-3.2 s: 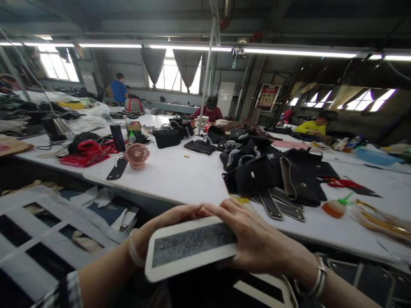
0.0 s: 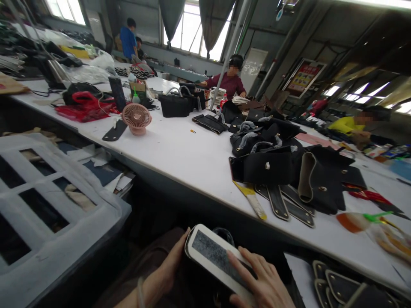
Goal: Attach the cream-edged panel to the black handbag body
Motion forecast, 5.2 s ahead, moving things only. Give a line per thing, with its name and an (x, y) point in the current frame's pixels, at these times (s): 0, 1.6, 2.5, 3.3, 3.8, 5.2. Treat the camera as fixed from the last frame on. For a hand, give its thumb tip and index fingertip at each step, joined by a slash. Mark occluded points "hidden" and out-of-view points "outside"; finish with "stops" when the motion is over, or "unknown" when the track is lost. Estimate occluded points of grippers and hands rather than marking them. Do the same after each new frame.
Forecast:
black handbag body: (212, 281) (221, 284) (208, 270) (203, 275) (208, 274) (210, 293)
cream-edged panel with grey centre: (223, 264) (226, 265) (233, 262) (228, 259) (228, 256) (236, 272)
left hand: (191, 231)/(207, 245) (195, 232)/(203, 242) (193, 225)/(203, 232) (189, 229)/(197, 231) (187, 231)/(194, 229) (185, 232)/(193, 231)
right hand: (232, 291)/(229, 253) (233, 295)/(227, 259) (215, 254)/(209, 240) (209, 248)/(202, 237) (208, 244)/(202, 234) (206, 262)/(197, 241)

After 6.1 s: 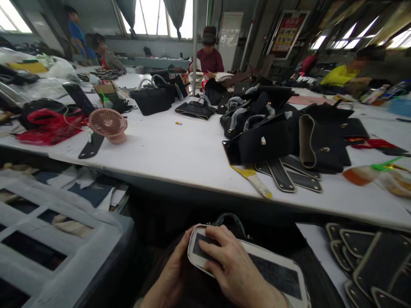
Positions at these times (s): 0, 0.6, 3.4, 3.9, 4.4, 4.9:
black handbag body: (232, 282) (236, 286) hidden (253, 244) (252, 245) (251, 246)
cream-edged panel with grey centre: (247, 268) (253, 269) hidden (257, 258) (255, 260) (249, 262)

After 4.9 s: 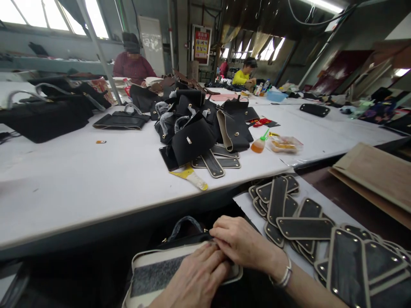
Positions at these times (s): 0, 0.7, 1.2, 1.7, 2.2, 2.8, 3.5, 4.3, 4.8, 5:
black handbag body: (185, 252) (184, 256) (179, 265) (180, 254) (180, 251) (179, 252) (195, 271) (195, 278) (183, 254) (182, 251)
cream-edged panel with grey centre: (183, 271) (182, 273) (185, 271) (180, 270) (182, 266) (183, 268) (192, 269) (192, 274) (182, 267) (181, 266)
left hand: outside/(237, 267) outside/(236, 267) outside/(231, 272) (229, 279)/(234, 280) (226, 272)/(232, 278) (223, 269)/(232, 273) (226, 239)/(235, 248) (226, 243)/(236, 250) (222, 288)/(231, 279) (225, 304)/(231, 266)
right hand: (219, 239)/(215, 244) (212, 227)/(211, 232) (187, 238)/(188, 243) (224, 211)/(223, 222) (234, 252)/(228, 249) (237, 255)/(232, 267) (232, 267)/(229, 255) (237, 272)/(232, 251) (248, 248)/(231, 245) (238, 243)/(225, 235)

